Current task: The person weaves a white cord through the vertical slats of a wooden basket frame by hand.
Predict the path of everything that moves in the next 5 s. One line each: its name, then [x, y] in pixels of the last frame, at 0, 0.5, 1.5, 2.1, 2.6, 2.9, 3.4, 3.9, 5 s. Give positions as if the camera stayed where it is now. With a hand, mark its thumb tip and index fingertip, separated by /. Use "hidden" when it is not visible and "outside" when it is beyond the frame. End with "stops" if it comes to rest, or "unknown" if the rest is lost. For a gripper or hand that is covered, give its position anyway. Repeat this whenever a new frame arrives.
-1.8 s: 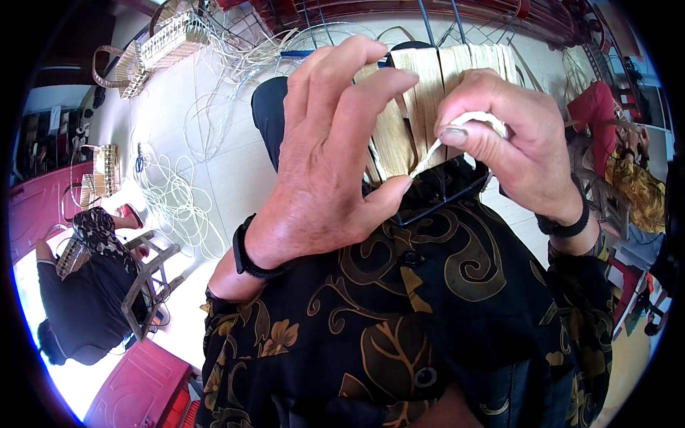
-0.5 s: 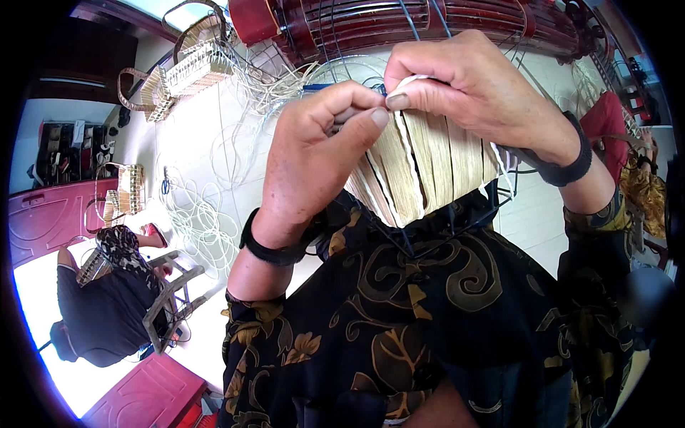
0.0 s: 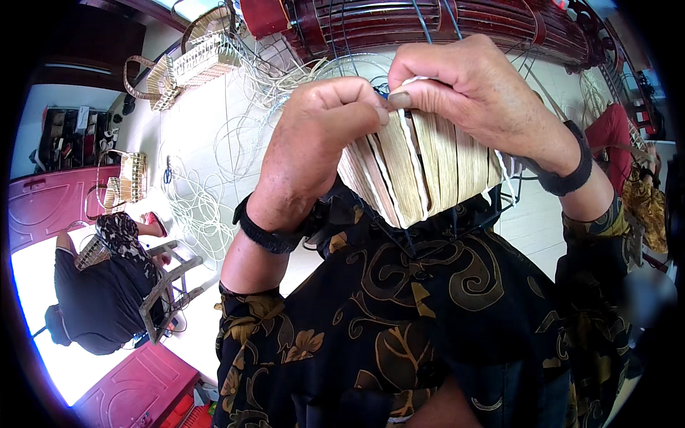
wire-frame basket with beige slats: [428, 158] [433, 159] [428, 160] [428, 165] [433, 167] [436, 166] [440, 168] [439, 174] [411, 175]
white twisted cord: [402, 118] [412, 115] [400, 115] [404, 135] [399, 125] [405, 139] [443, 104] [401, 88] [410, 83]
left hand: [381, 109]/[382, 126] [403, 110]/[403, 127] [358, 116]/[384, 123] [393, 123]/[399, 133] [386, 126]/[385, 144] [400, 119]/[393, 140] [393, 114]/[397, 126] [389, 110]/[398, 122] [392, 106]/[402, 119]
right hand: [392, 99]/[403, 94] [404, 88]/[414, 96] [385, 92]/[400, 87] [375, 101]/[391, 97] [385, 100]/[400, 99] [379, 94]/[395, 92] [429, 75]/[426, 64] [417, 132]/[420, 108] [451, 176]/[427, 152]

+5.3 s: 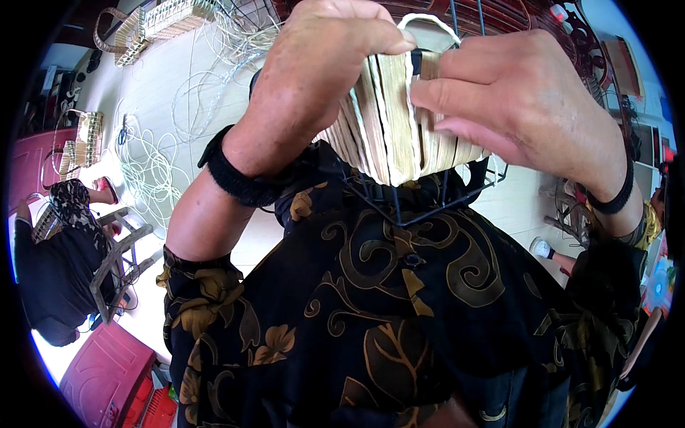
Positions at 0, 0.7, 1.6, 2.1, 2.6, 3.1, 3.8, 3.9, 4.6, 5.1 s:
wire-frame basket with beige slats: [409, 120] [424, 116] [433, 108] [421, 116] [433, 111] [423, 114] [433, 115] [434, 120] stops
white twisted cord: [426, 18] [432, 22] [447, 23] [428, 20] [431, 25] [400, 6] [404, 63] [396, 52] [399, 63] [394, 57]
left hand: [390, 39]/[409, 43] [398, 40]/[415, 46] [413, 39]/[411, 53] [404, 33]/[398, 53] [397, 34]/[401, 49] [378, 29]/[388, 44] [399, 54]/[395, 67] [394, 56]/[389, 68] [386, 28]/[391, 59] [380, 51]/[383, 73]
right hand: [446, 130]/[428, 94] [441, 171]/[447, 168] [411, 132]/[432, 121] [399, 108]/[418, 102] [458, 124]/[462, 129] [447, 41]/[441, 12] [399, 23]/[416, 35] [399, 25]/[415, 40] [395, 33]/[413, 44] [391, 29]/[413, 44]

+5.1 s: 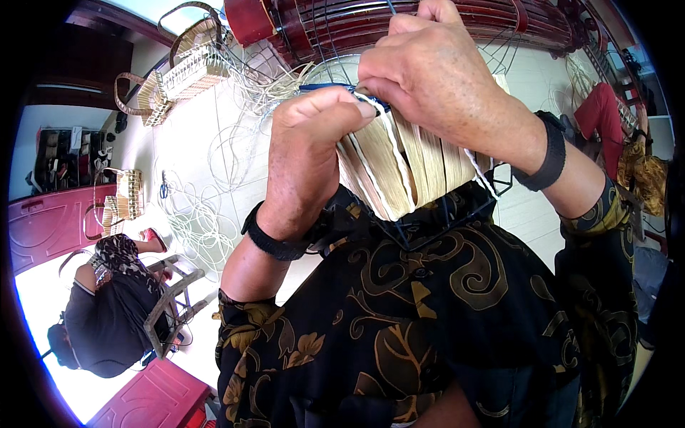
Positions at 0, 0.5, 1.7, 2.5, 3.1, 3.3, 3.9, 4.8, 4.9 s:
wire-frame basket with beige slats: [423, 158] [424, 153] [431, 131] [448, 133] [439, 125] [433, 119] [429, 129] [354, 74] [361, 72]
white twisted cord: [379, 107] [380, 111] [446, 98] [457, 116] [434, 119] [429, 120] [425, 129] [478, 136] [499, 154]
left hand: [365, 107]/[372, 125] [365, 105]/[364, 92] [373, 81]/[377, 91] [383, 86]/[388, 101] [360, 86]/[368, 101] [348, 91]/[359, 109] [358, 102]/[356, 135] [241, 52]/[256, 48] [246, 52]/[262, 48]
right hand: [371, 82]/[393, 89] [365, 74]/[389, 82] [499, 222]/[487, 209] [390, 182]/[371, 156] [402, 120]/[366, 71] [408, 107]/[356, 81] [423, 76]/[357, 91] [565, 192]/[563, 192] [570, 201]/[568, 200]

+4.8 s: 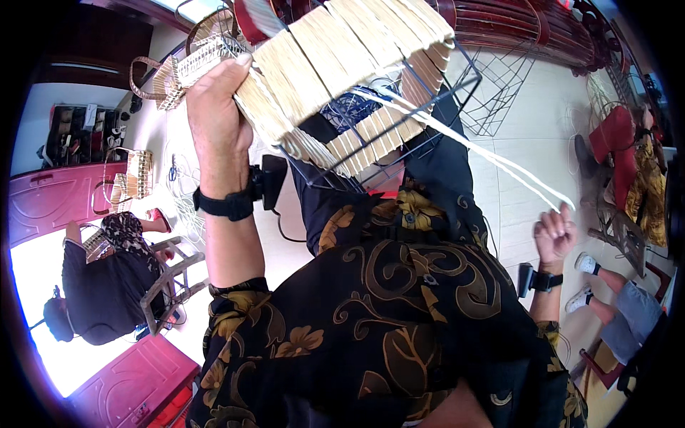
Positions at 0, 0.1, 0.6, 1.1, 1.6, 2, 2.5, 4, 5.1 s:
wire-frame basket with beige slats: [348, 83] [353, 82] [355, 88] [360, 115] [355, 172] [349, 171] [359, 175] [370, 162] [367, 150]
white twisted cord: [482, 152] [503, 172] [432, 172] [395, 173] [431, 210] hidden hidden hidden [377, 228]
left hand: [236, 59]/[252, 55] [239, 60]/[256, 55] [246, 70]/[262, 66] [261, 115]/[282, 119] [276, 163]/[294, 175] [274, 169]/[294, 178] [300, 157]/[310, 158] [312, 158]/[315, 157] [351, 243]/[331, 230]
right hand: [565, 222]/[563, 222] [571, 230]/[569, 229] [469, 186]/[455, 153] [373, 174]/[374, 181] [392, 214]/[369, 200] [399, 217]/[378, 190] [405, 213]/[381, 186] [389, 215]/[377, 204] [374, 233]/[367, 231]

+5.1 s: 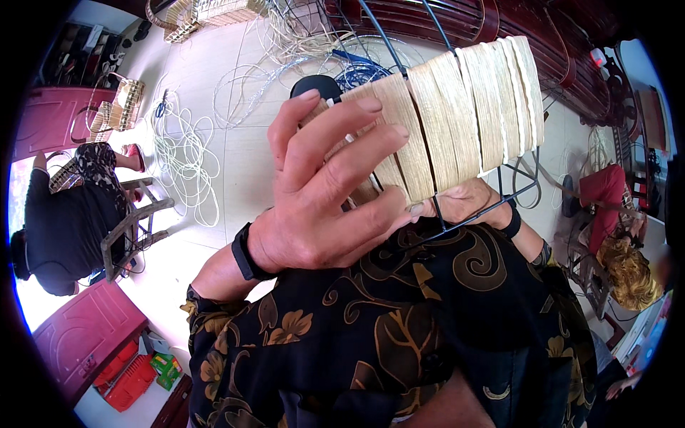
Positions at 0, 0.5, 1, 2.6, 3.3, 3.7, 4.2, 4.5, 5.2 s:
wire-frame basket with beige slats: [428, 126] [432, 122] [430, 123] [432, 118] [425, 136] [414, 139] [415, 130] [410, 132] [422, 159]
white twisted cord: [417, 205] [419, 206] [416, 208] [422, 227] [437, 234] [417, 241] [416, 237] [430, 249] [436, 257]
left hand: [394, 215]/[384, 196] [389, 213]/[397, 196] [385, 211]/[394, 204] [387, 207]/[412, 209] [391, 214]/[399, 221] [389, 220]/[389, 227] [397, 216]/[389, 213] [389, 213]/[389, 207] [368, 118]/[374, 125]
right hand: [407, 211]/[394, 208] [408, 211]/[394, 209] [418, 208]/[397, 212] [418, 236]/[399, 229] [497, 257]/[492, 238] [428, 218]/[417, 212] [427, 235]/[419, 215] [424, 231]/[426, 225] [427, 240]/[430, 230]

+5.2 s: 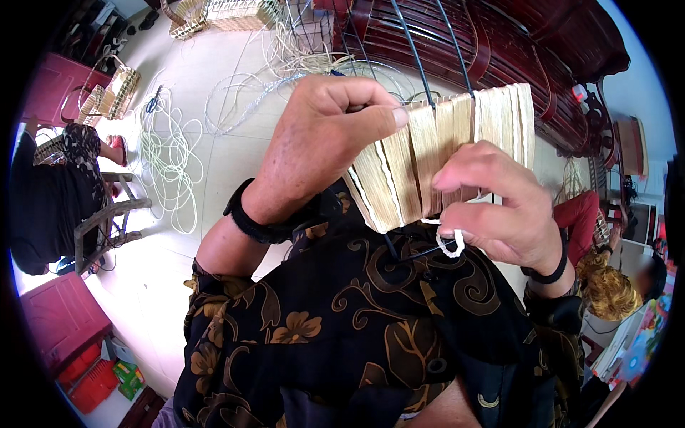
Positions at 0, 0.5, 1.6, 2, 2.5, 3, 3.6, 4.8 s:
wire-frame basket with beige slats: [439, 158] [437, 157] [434, 167] [435, 167] [431, 155] [414, 151] [423, 158] [449, 143]
white twisted cord: [452, 244] [513, 226] [408, 133] [409, 124] [418, 154] [429, 217] [406, 167] [455, 220]
left hand: [396, 117]/[399, 126] [399, 111]/[402, 116] [401, 111]/[410, 122] [405, 104]/[413, 112] [386, 101]/[390, 118] [381, 118]/[379, 130] [384, 130]/[375, 135] [393, 109]/[397, 111]
right hand: [442, 230]/[448, 218] [498, 214]/[504, 196] [404, 86]/[396, 76] [404, 82]/[391, 73] [570, 250]/[556, 226] [461, 213]/[449, 208] [413, 168]/[406, 147] [480, 240]/[476, 243]

